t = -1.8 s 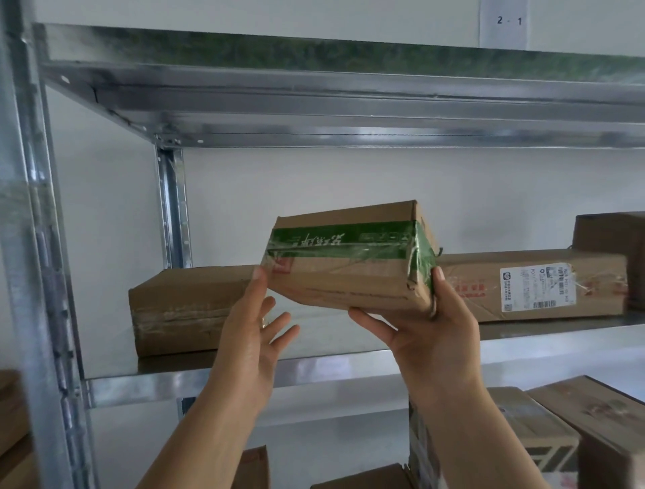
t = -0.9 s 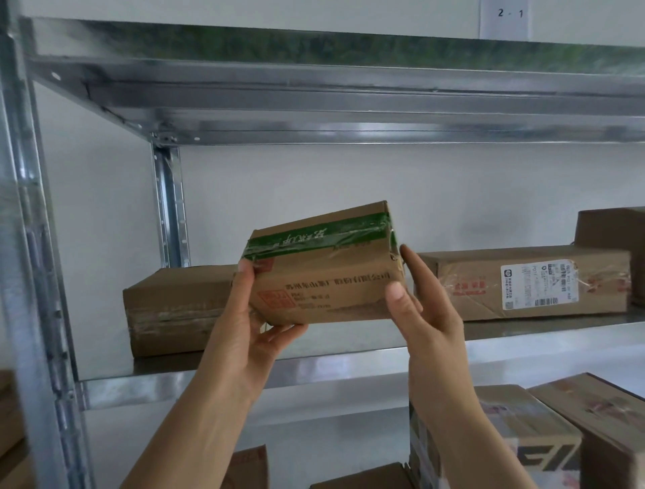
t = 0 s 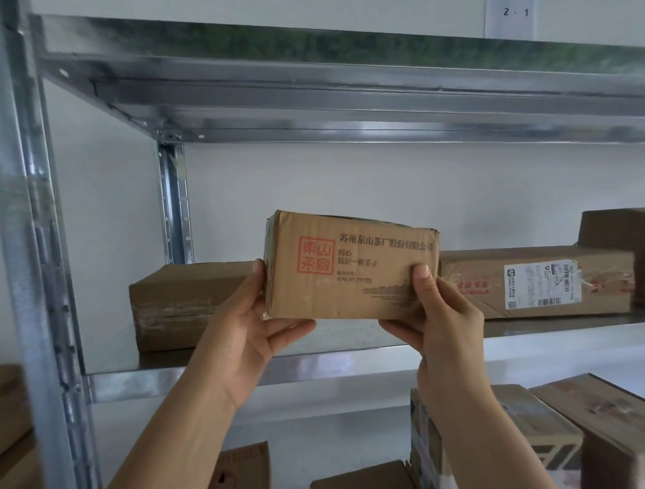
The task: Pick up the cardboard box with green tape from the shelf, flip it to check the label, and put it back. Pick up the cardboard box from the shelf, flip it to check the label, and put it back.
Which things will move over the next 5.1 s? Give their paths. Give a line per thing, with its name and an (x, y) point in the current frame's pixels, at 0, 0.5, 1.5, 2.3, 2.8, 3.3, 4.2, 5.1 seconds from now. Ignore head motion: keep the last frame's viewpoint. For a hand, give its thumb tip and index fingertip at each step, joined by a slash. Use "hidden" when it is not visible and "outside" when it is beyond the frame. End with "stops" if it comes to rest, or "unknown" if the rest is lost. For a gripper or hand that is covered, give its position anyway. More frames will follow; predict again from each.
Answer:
cardboard box with green tape: (352, 266) (334, 264) (375, 247) (343, 256) (348, 281) (354, 295) stops
clear-taped cardboard box with yellowish label: (187, 305) (187, 305) (187, 305) (187, 305) (187, 305) (187, 305) (187, 305) (208, 305)
left hand: (260, 266)/(298, 264) (274, 271)/(288, 269) (289, 273)/(288, 264) (274, 262)/(283, 258) (297, 287)/(291, 272) (300, 312)/(298, 290) (192, 305)/(193, 284) (146, 295)/(154, 292)
right hand: (418, 267)/(398, 272) (380, 273)/(410, 249) (426, 267)/(402, 252) (419, 274)/(390, 276) (403, 285)/(399, 275) (389, 286)/(397, 270) (345, 305)/(344, 283) (234, 313)/(259, 294)

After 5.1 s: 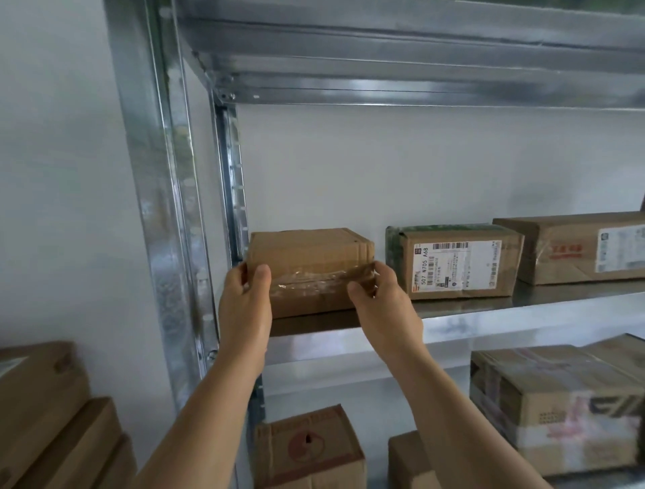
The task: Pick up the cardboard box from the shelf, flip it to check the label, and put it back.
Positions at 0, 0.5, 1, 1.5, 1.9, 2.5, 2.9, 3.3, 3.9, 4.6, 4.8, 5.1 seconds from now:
clear-taped cardboard box with yellowish label: (310, 272) (316, 265) (329, 243) (334, 261) (341, 270) (343, 267) (344, 266) (344, 267) (362, 270) (404, 253) (402, 254) (388, 251)
left hand: (261, 261)/(258, 260) (259, 247)/(261, 258) (269, 259)/(258, 258) (268, 289)/(261, 268) (286, 299)/(263, 276) (242, 290)/(261, 278) (268, 290)/(284, 279) (294, 285)/(289, 268) (297, 284)/(311, 260) (319, 286)/(323, 263) (312, 279)/(309, 255) (301, 277)/(260, 253)
right hand: (353, 278)/(367, 260) (361, 255)/(367, 254) (400, 250)/(399, 243) (411, 287)/(419, 277) (420, 299)/(422, 285) (410, 301)/(429, 259) (397, 298)/(423, 255) (370, 311)/(395, 242) (379, 286)/(398, 239) (468, 269)/(438, 274) (472, 273)/(449, 265) (477, 283)/(443, 258)

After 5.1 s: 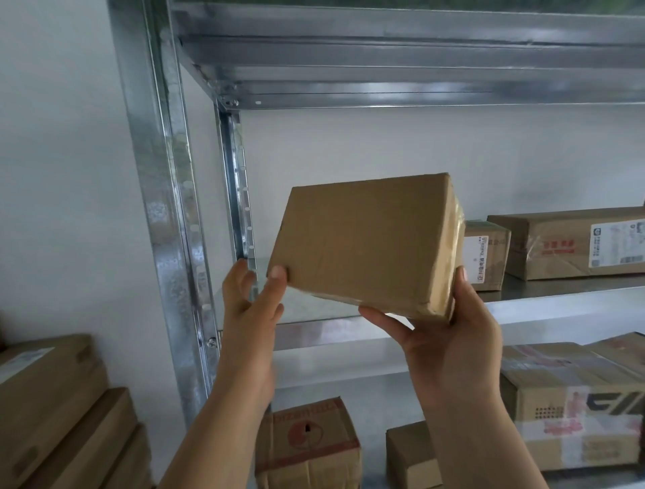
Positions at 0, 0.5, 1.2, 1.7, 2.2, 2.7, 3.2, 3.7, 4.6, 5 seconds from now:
clear-taped cardboard box with yellowish label: (369, 246) (363, 249) (342, 255) (355, 261) (335, 233) (330, 234) (351, 234) (320, 246) (317, 272) (318, 274)
left hand: (285, 269)/(254, 249) (273, 258)/(282, 241) (235, 244)/(273, 245) (254, 253)/(277, 253) (248, 250)/(280, 240) (273, 257)/(286, 245) (285, 260)/(274, 239) (274, 264)/(265, 249) (268, 291)/(263, 274) (268, 289)/(275, 288)
right hand: (451, 274)/(421, 251) (435, 277)/(407, 255) (387, 278)/(411, 229) (422, 261)/(391, 271) (422, 245)/(403, 247) (348, 262)/(367, 220) (412, 258)/(382, 250) (404, 256)/(406, 237) (373, 278)/(358, 270) (368, 287)/(358, 277)

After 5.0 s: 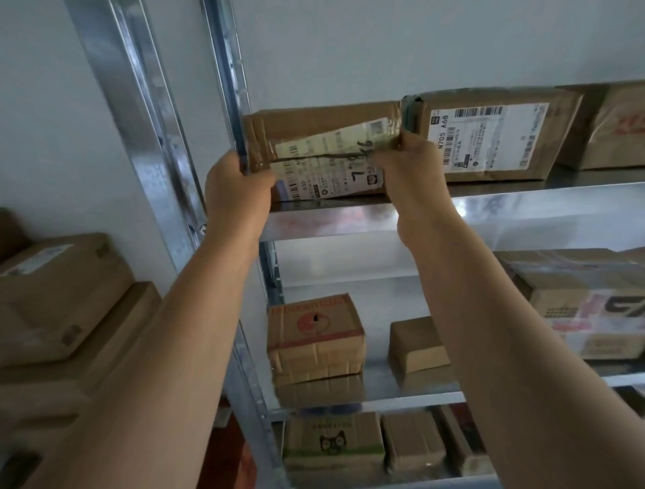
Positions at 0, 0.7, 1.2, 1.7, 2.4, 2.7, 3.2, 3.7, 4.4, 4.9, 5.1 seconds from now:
cardboard box with red logo: (315, 338) (315, 338) (315, 338) (331, 329) (348, 369) (368, 360) (369, 345) (351, 333) (339, 367) (360, 355) (360, 357)
left hand: (263, 171)/(271, 168) (293, 314)/(297, 297) (281, 341)/(261, 345) (280, 335)/(288, 334) (268, 369)/(280, 358) (285, 362)/(290, 345) (291, 355)/(307, 354) (282, 351)/(298, 349) (304, 368)/(290, 344) (292, 360)/(308, 344) (312, 355)/(307, 345)
right hand: (383, 170)/(372, 160) (362, 323)/(351, 306) (357, 350)/(365, 338) (366, 322)/(367, 304) (405, 356)/(404, 343) (427, 345)/(422, 349) (441, 348)/(431, 350) (425, 341)/(411, 339) (415, 325)/(378, 345) (389, 376)/(392, 346) (382, 389)/(388, 356)

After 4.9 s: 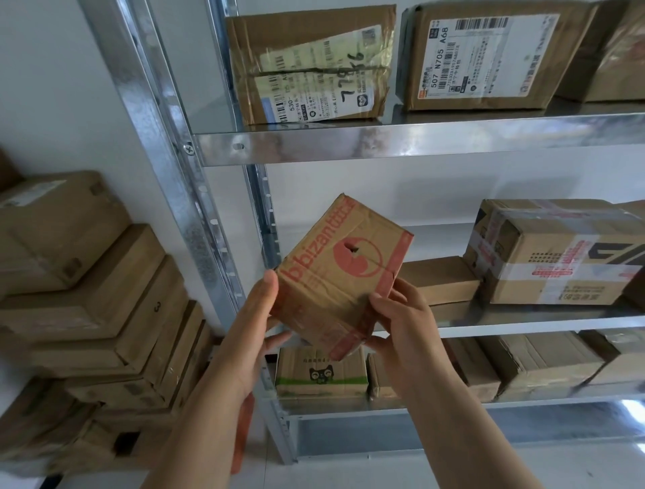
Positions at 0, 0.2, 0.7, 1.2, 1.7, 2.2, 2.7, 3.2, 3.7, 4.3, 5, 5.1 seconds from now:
cardboard box with red logo: (341, 276) (340, 278) (338, 286) (350, 294) (354, 276) (345, 279) (334, 289) (317, 297) (323, 300) (316, 272) (304, 276) (303, 278)
left hand: (274, 273)/(292, 268) (293, 270)/(293, 270) (305, 310)/(292, 260) (310, 332)/(312, 270) (253, 246)/(275, 265) (261, 258)/(301, 277) (267, 283)/(282, 277) (250, 302)/(267, 276) (274, 299)/(273, 274) (289, 252)/(287, 263) (260, 261)/(251, 277) (259, 262)/(246, 280)
right hand: (368, 299)/(374, 275) (361, 310)/(370, 284) (405, 258)/(406, 277) (415, 263)/(390, 284) (412, 265)/(399, 270) (406, 291)/(401, 263) (419, 277)/(376, 284) (380, 302)/(370, 300) (374, 304)/(370, 288) (362, 245)/(355, 241) (344, 255)/(340, 249) (345, 256)/(340, 250)

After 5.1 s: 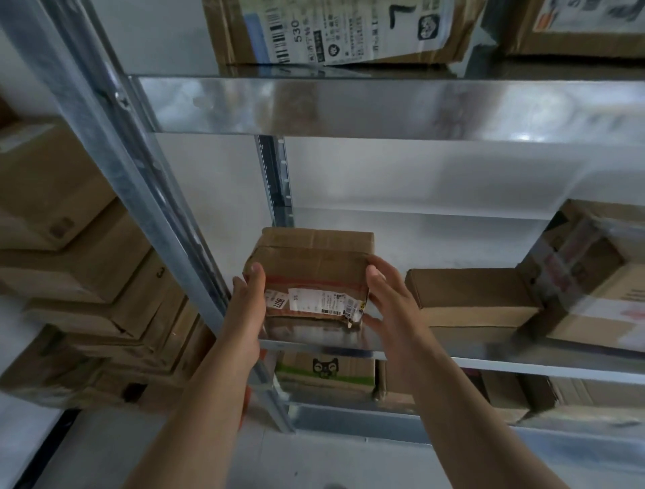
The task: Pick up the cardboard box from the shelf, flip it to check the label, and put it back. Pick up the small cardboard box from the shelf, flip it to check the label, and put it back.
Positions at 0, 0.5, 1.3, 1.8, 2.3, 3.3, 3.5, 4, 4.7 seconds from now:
small plain cardboard box: (473, 297) (473, 297) (467, 297) (466, 296) (488, 293) (504, 293) (508, 293) (511, 299) (517, 300)
left hand: (254, 257)/(242, 271) (283, 273)/(293, 275) (423, 280)/(419, 283) (424, 292)/(430, 294) (443, 299)/(425, 294) (535, 324)/(466, 270) (535, 327)/(474, 268) (567, 353)/(500, 296) (505, 325)/(534, 302)
right hand: (364, 265)/(360, 252) (395, 293)/(391, 282) (543, 272)/(531, 268) (540, 278)/(522, 279) (592, 299)/(586, 287) (543, 306)/(543, 292) (562, 305)/(543, 272) (556, 313)/(529, 273) (590, 318)/(546, 297)

